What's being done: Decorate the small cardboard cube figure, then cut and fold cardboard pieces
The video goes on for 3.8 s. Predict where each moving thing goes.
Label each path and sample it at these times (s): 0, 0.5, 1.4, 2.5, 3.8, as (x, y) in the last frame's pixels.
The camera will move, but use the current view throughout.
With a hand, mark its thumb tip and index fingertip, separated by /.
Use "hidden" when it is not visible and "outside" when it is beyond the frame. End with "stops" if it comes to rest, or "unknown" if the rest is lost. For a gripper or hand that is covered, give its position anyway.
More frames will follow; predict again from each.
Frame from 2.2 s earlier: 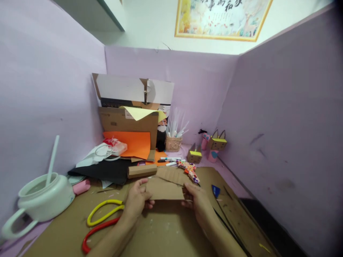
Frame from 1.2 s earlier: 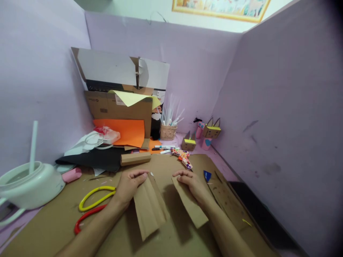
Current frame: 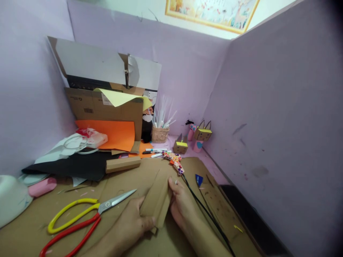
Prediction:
wide creased cardboard piece: (158, 202) (166, 191) (159, 203) (166, 196) (153, 195)
narrow cardboard strip: (154, 227) (133, 193) (106, 191) stops
folded cardboard tube: (123, 165) (123, 165) hidden (213, 159) (205, 162)
left hand: (158, 219)/(160, 208) (124, 203)/(135, 197) unknown
right hand: (168, 177)/(167, 178) (176, 174)/(175, 173) (168, 186)/(169, 177) (174, 184)/(176, 175) (218, 203)/(199, 180)

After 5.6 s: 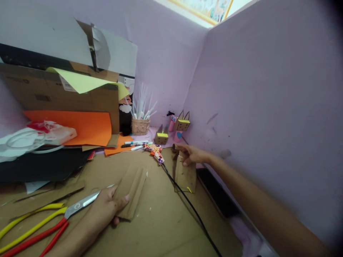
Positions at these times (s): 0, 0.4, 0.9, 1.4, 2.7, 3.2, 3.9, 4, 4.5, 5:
wide creased cardboard piece: (130, 191) (130, 192) (118, 181) (114, 187) stops
stained cardboard piece with blue printed back: (185, 175) (191, 154) (138, 206) (131, 211) (141, 208) (140, 195) (126, 193) (126, 198) (127, 197) (134, 191)
left hand: (136, 197)/(130, 200) (137, 197)/(131, 200) (118, 183)/(116, 185) (116, 186)/(114, 186) (126, 237)/(135, 226) (130, 224)/(139, 192) (121, 187)/(123, 193) (123, 190)/(123, 198) (124, 187)/(124, 196) (132, 200)/(131, 200)
right hand: (184, 164)/(176, 147) (193, 145)/(192, 143) (139, 176)/(142, 176) (138, 181)/(141, 181) (161, 210)/(160, 194) (149, 196)/(152, 175) (136, 178)/(131, 177) (136, 179)/(131, 178) (137, 178)/(133, 178) (131, 189)/(135, 181)

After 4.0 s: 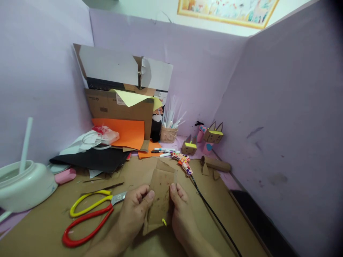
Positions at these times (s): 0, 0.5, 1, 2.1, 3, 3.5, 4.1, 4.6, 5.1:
stained cardboard piece with blue printed back: (160, 200) (160, 199) (166, 195) (165, 193) (216, 216) (220, 216) (226, 217) (232, 219) (252, 234)
black smartphone: (257, 218) (257, 218) (257, 218) (257, 218) (257, 218) (267, 228) (272, 227) (277, 228) (273, 226)
left hand: (159, 191)/(157, 199) (160, 189)/(158, 197) (164, 204)/(162, 203) (169, 197)/(165, 197) (215, 227)/(206, 233) (206, 207)/(206, 230) (207, 204)/(215, 223) (217, 205)/(217, 216) (247, 206)/(240, 207)
right hand: (170, 184)/(164, 182) (170, 183)/(165, 183) (164, 193)/(166, 185) (173, 186)/(168, 190) (255, 239)/(248, 224) outside outside outside outside

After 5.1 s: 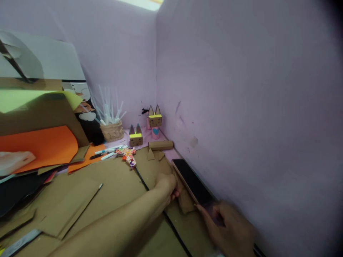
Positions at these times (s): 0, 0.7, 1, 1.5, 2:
black smartphone: (193, 183) (183, 178) (183, 178) (183, 178) hidden
left hand: (179, 175)/(177, 177) (136, 196)/(137, 185) (28, 218)/(36, 213) outside/(26, 241) outside
right hand: (202, 206)/(214, 222) (185, 211)/(199, 227) unknown

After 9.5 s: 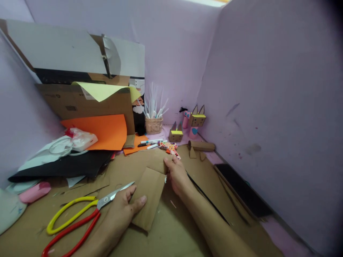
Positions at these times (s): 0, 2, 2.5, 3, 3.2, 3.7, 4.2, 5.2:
small square cardboard piece: (157, 161) (26, 168) (44, 162) stops
yellow paper sheet: (102, 91) (102, 91) (102, 91) (102, 91) (110, 96) (108, 91) (106, 71) hidden
large flattened brown Adidas box: (88, 106) (88, 106) (88, 106) (82, 101) (97, 105) (97, 102) (97, 96) (103, 91)
right hand: (164, 158)/(163, 156) (62, 160)/(62, 155) (126, 110)/(130, 105) (124, 103)/(126, 103) (124, 101)/(126, 101) (124, 96)/(124, 93) (126, 93)/(124, 85) (140, 80)/(142, 75)

